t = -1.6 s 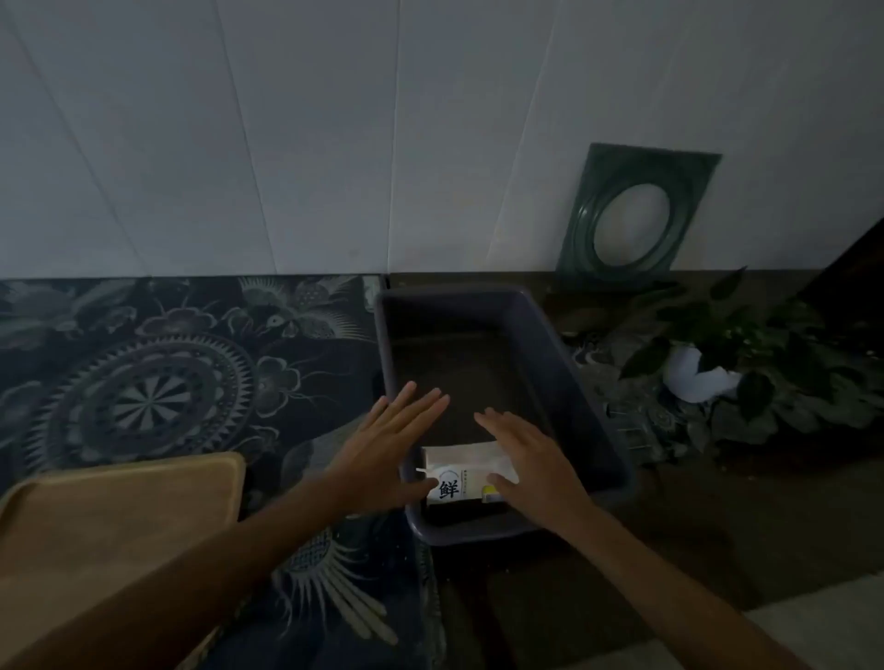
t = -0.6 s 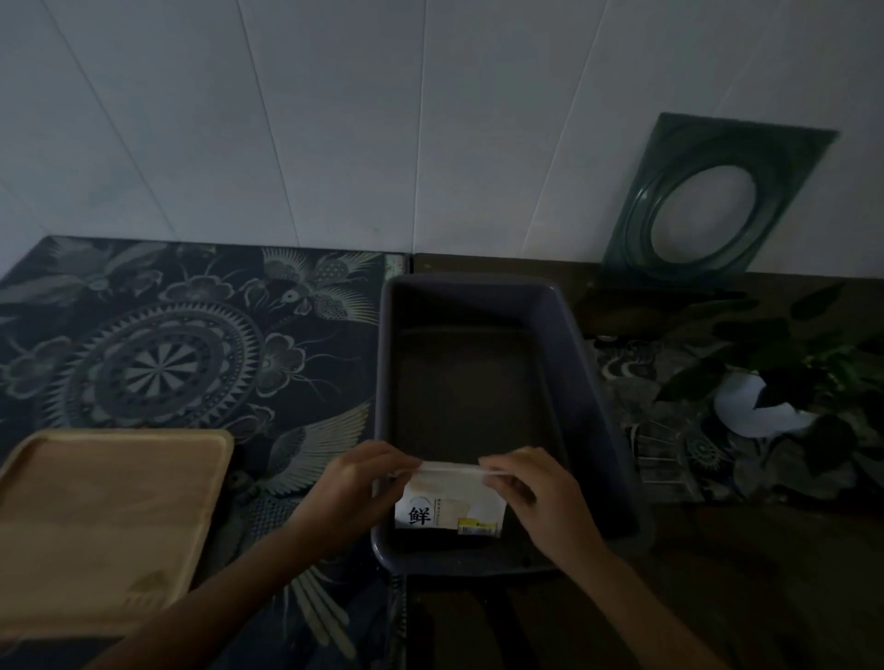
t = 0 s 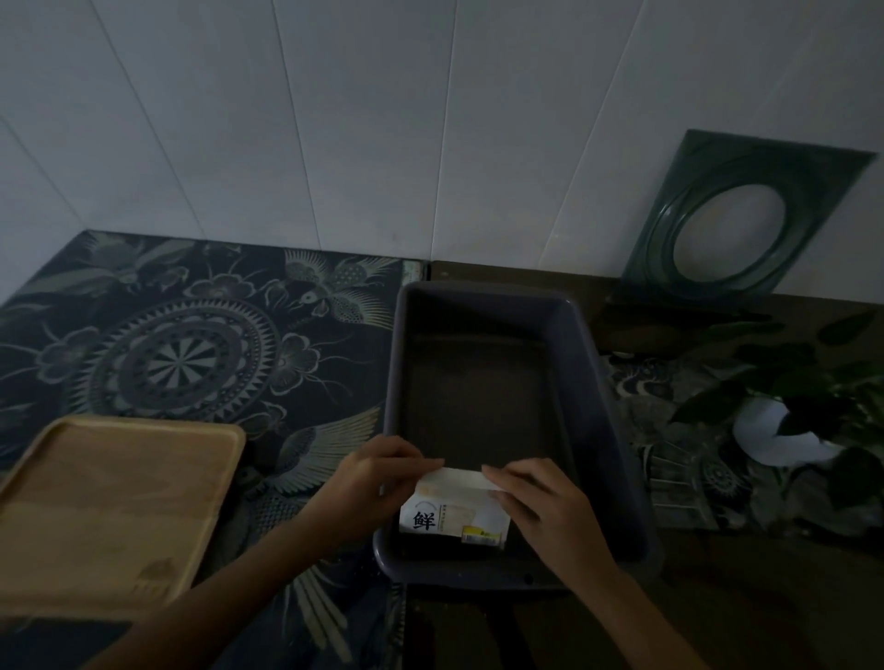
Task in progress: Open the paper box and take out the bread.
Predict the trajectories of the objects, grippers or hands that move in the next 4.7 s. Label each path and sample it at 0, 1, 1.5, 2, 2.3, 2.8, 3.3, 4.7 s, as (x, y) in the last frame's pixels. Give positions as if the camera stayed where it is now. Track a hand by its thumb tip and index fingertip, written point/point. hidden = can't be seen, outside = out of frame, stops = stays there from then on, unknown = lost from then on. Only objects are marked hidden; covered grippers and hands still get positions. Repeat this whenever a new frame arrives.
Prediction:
white paper bread bag: (454, 507) (445, 495) (457, 489) (457, 495) (442, 497) (453, 495) (452, 493) (455, 486)
slice of bread: hidden hidden (440, 530) (440, 530) (440, 530) hidden hidden (429, 513)
left hand: (420, 477)/(442, 459) (443, 442)/(450, 440) (442, 417)/(451, 414) (443, 430)/(453, 429) (439, 431)/(450, 430) (422, 430)/(434, 432) (431, 433)/(444, 432) (437, 427)/(449, 424)
right hand: (503, 497)/(489, 468) (457, 490)/(454, 476) (456, 577)/(453, 570) (454, 565)/(460, 564) (450, 490)/(426, 465) (425, 523)/(426, 456) (419, 503)/(424, 448) (444, 513)/(441, 446)

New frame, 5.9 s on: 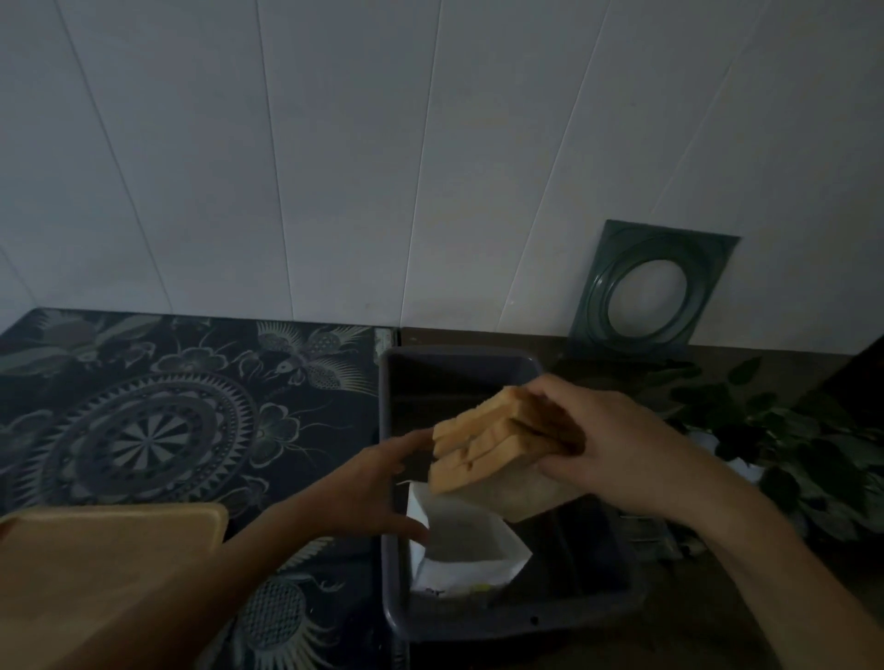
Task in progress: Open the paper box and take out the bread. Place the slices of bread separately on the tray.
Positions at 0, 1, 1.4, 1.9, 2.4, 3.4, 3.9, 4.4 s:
slice of bread: (511, 479) (406, 506) (303, 562) (121, 588) (69, 627) (88, 642) (73, 639) outside
slice of bread: (497, 438) (406, 420) hidden hidden hidden hidden hidden hidden
slice of bread: (488, 424) (400, 420) hidden hidden hidden hidden hidden hidden
slice of bread: (479, 412) (403, 406) hidden hidden hidden hidden hidden hidden
left hand: (436, 534)/(456, 430) (344, 511)/(357, 464) (247, 560)/(267, 529) (65, 592)/(113, 557) (21, 630)/(57, 615) (53, 646)/(75, 636) (35, 649)/(58, 632) outside
right hand: (525, 462)/(507, 406) (435, 486)/(440, 422) (347, 545)/(348, 491) (180, 566)/(204, 529) (110, 614)/(133, 600) (127, 621)/(134, 621) (105, 625)/(133, 607) (11, 630)/(28, 618)

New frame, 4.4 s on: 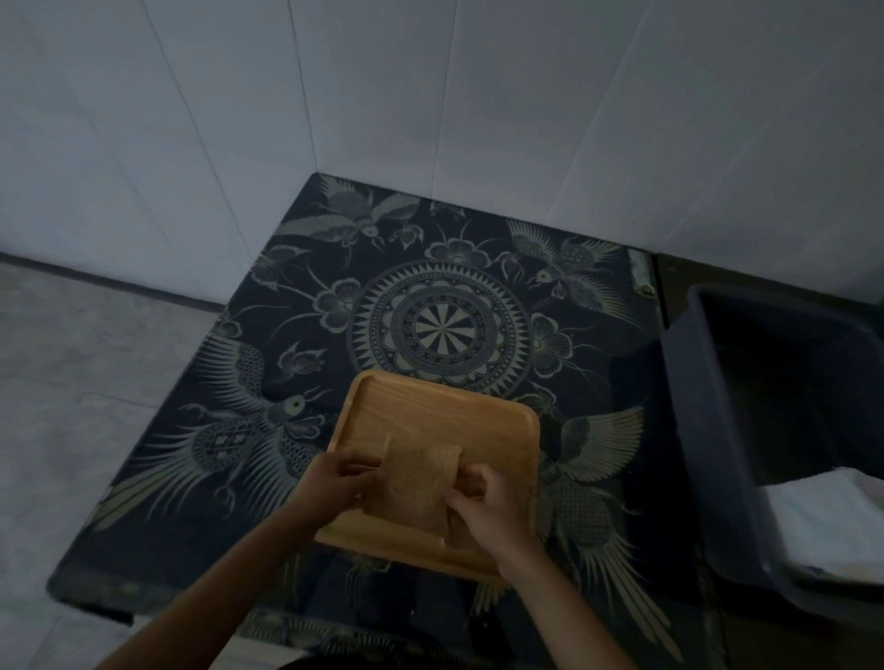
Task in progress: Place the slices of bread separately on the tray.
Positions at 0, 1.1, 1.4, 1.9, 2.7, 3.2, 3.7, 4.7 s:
slice of bread: (413, 485) (369, 494) stops
slice of bread: hidden (492, 513) (492, 513) (492, 513) (492, 513) (489, 509) (480, 480) (388, 412)
left hand: (382, 476)/(383, 468) (328, 492)/(331, 481) (327, 495)/(333, 482) (358, 473)/(357, 441) (463, 489)/(451, 464) (463, 493)/(457, 481) (454, 459)/(451, 444) (365, 406)/(365, 390)
right hand: (440, 483)/(449, 477) (391, 493)/(403, 478) (391, 495)/(404, 478) (412, 474)/(425, 459) (541, 493)/(543, 488) (514, 507)/(522, 501) (502, 475)/(514, 464) (413, 416)/(425, 404)

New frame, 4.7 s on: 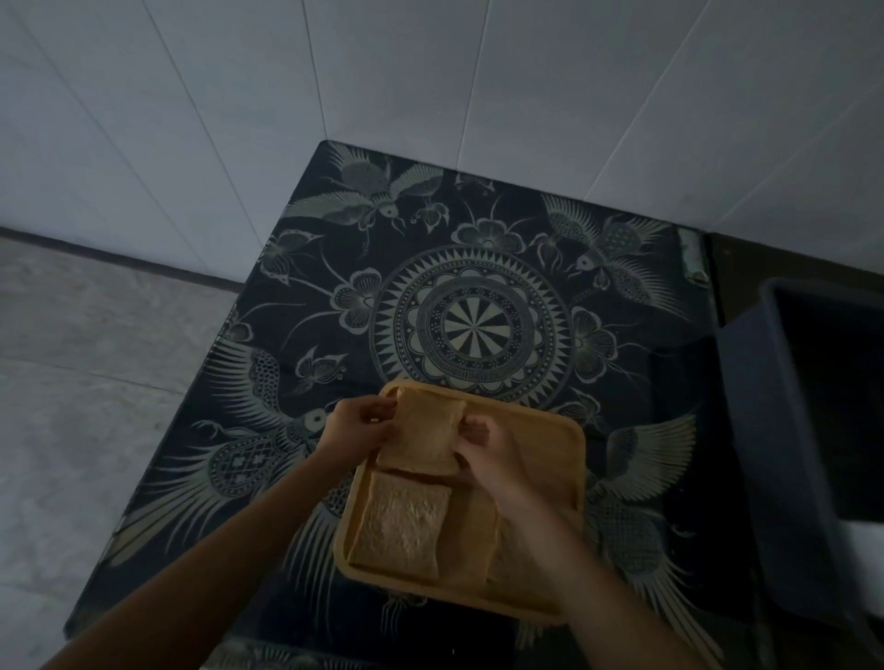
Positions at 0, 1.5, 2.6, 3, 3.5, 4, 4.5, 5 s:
slice of bread: (519, 555) (519, 555) (531, 549) (534, 550) (530, 554) (532, 556) (549, 507) (539, 461)
left hand: (395, 426)/(394, 405) (378, 468)/(372, 446) (497, 533)/(483, 511) (500, 547)/(490, 529) (495, 557)/(489, 540) (497, 563)/(497, 544) (516, 505)/(512, 490) (506, 465)/(504, 452)
right hand: (449, 436)/(461, 420) (441, 500)/(459, 464) (576, 546)/(577, 539) (561, 559)/(564, 555) (556, 571)/(562, 553) (557, 566)/(561, 550) (576, 515)/(583, 504) (566, 472)/(567, 458)

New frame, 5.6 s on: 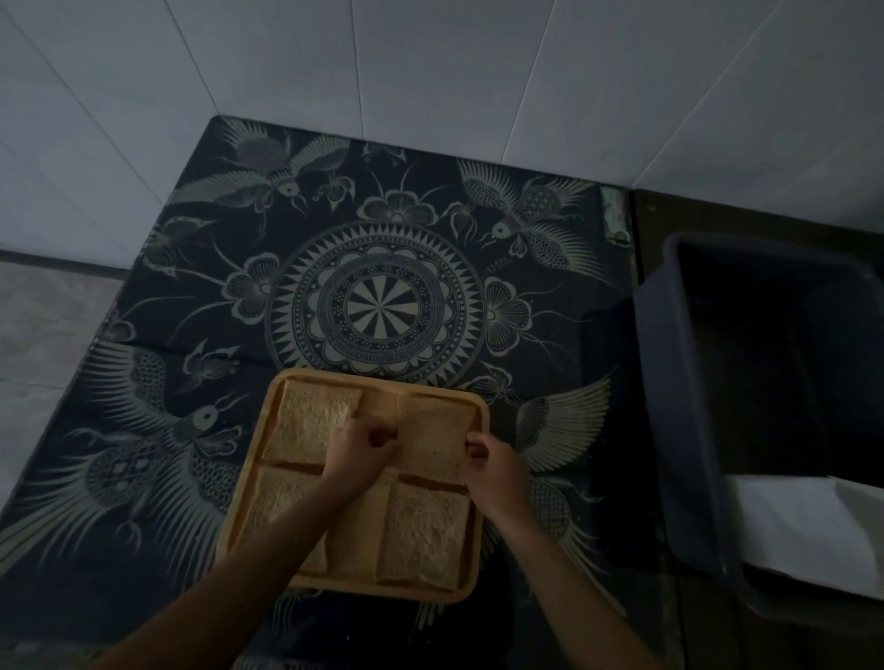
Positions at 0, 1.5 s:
left hand: (393, 442)/(394, 433) (371, 526)/(385, 511)
right hand: (463, 449)/(469, 431) (454, 540)/(464, 510)

